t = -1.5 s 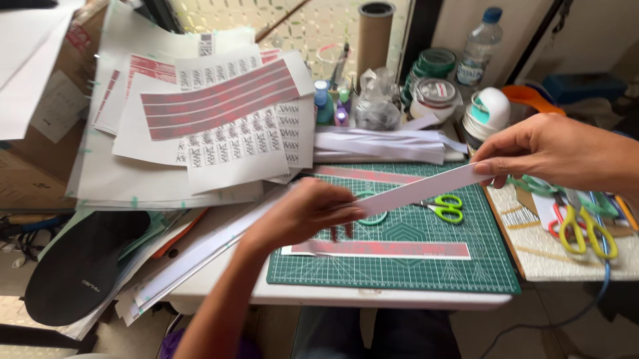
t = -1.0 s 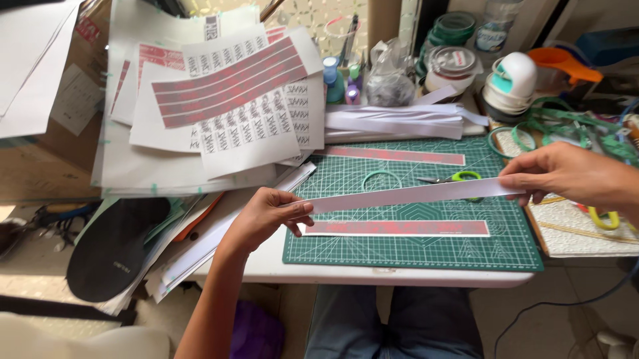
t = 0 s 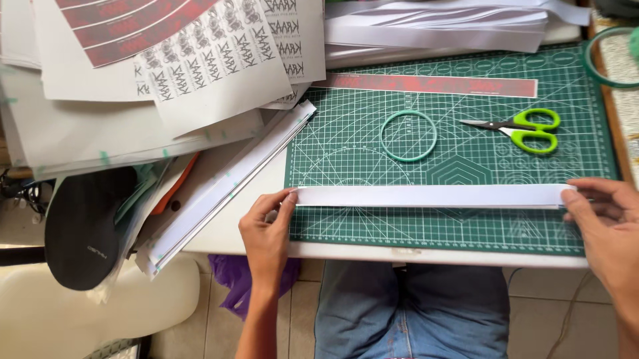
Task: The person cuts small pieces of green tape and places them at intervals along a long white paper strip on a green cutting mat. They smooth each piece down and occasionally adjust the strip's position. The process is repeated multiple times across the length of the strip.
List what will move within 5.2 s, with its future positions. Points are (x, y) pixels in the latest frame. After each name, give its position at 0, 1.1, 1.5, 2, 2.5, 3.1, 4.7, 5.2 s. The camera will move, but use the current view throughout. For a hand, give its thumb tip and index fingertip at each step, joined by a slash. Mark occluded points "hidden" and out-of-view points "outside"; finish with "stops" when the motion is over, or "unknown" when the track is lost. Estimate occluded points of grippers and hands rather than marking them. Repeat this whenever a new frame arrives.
long white strip: (431, 195) (427, 189) (420, 185) (416, 188) (415, 194) (419, 194) (429, 182) (429, 182)
left hand: (293, 197)/(294, 189) (302, 185)/(297, 175) (301, 189)/(296, 181) (300, 194)/(295, 188) (296, 203)/(291, 198) (300, 201)/(294, 194) (302, 185)/(293, 173) (298, 185)/(297, 177)
right hand: (565, 193)/(574, 189) (554, 201)/(573, 194) (552, 186)/(568, 171) (552, 188)/(575, 169) (557, 190)/(583, 170) (560, 188)/(583, 169) unknown

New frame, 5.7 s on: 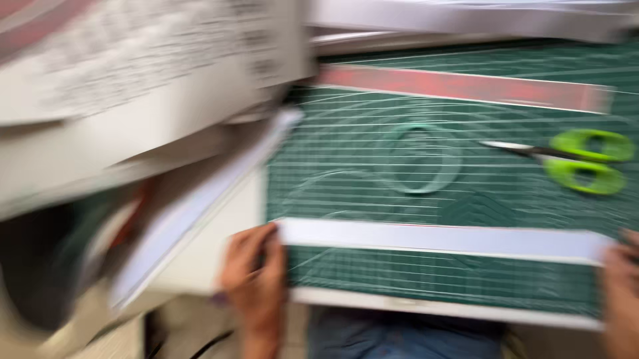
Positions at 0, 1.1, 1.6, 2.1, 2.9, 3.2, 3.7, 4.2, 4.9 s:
long white strip: (439, 239) (439, 238) (440, 240) (442, 240) (437, 238) (438, 238) (435, 238) (431, 237) (425, 237)
left hand: (273, 237)/(270, 226) (281, 231)/(278, 219) (277, 232)/(268, 218) (276, 237)/(268, 225) (450, 347)/(419, 248) (449, 345)/(419, 248) (450, 343)/(419, 249) (450, 340)/(419, 249) (446, 339)/(418, 251)
right hand: (598, 246)/(613, 240) (594, 277)/(592, 258) unknown

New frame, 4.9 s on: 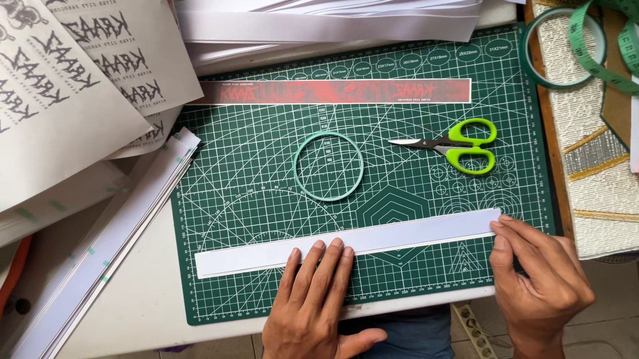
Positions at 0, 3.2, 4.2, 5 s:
long white strip: (349, 241) (368, 238) (348, 243) (354, 242)
left hand: (382, 340)/(346, 256) (244, 345)/(218, 270) (247, 334)/(225, 272) (244, 339)/(219, 270)
right hand: (502, 231)/(499, 225) (483, 231)/(480, 223) (506, 231)/(506, 224) (510, 233)/(507, 225)

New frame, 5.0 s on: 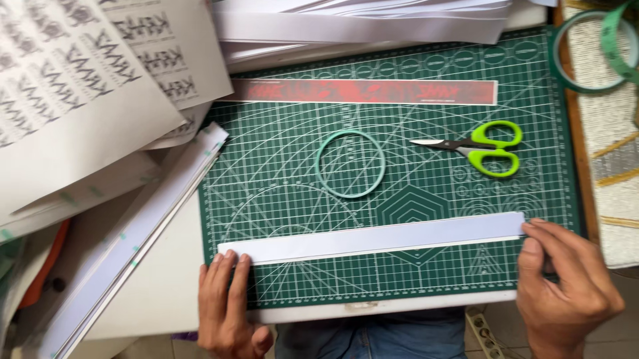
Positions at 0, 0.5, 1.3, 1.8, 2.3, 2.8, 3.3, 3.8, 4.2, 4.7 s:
long white strip: (372, 239) (376, 243) (392, 333) stops
thin light green tape roll: (350, 164) (350, 164) (404, 217) outside outside outside outside outside outside outside
left hand: (266, 324)/(242, 259) (260, 324)/(232, 260) (422, 310)/(419, 305) outside outside outside outside outside outside outside
right hand: (533, 237)/(530, 229) (543, 241)/(549, 220) outside outside outside outside outside outside outside outside

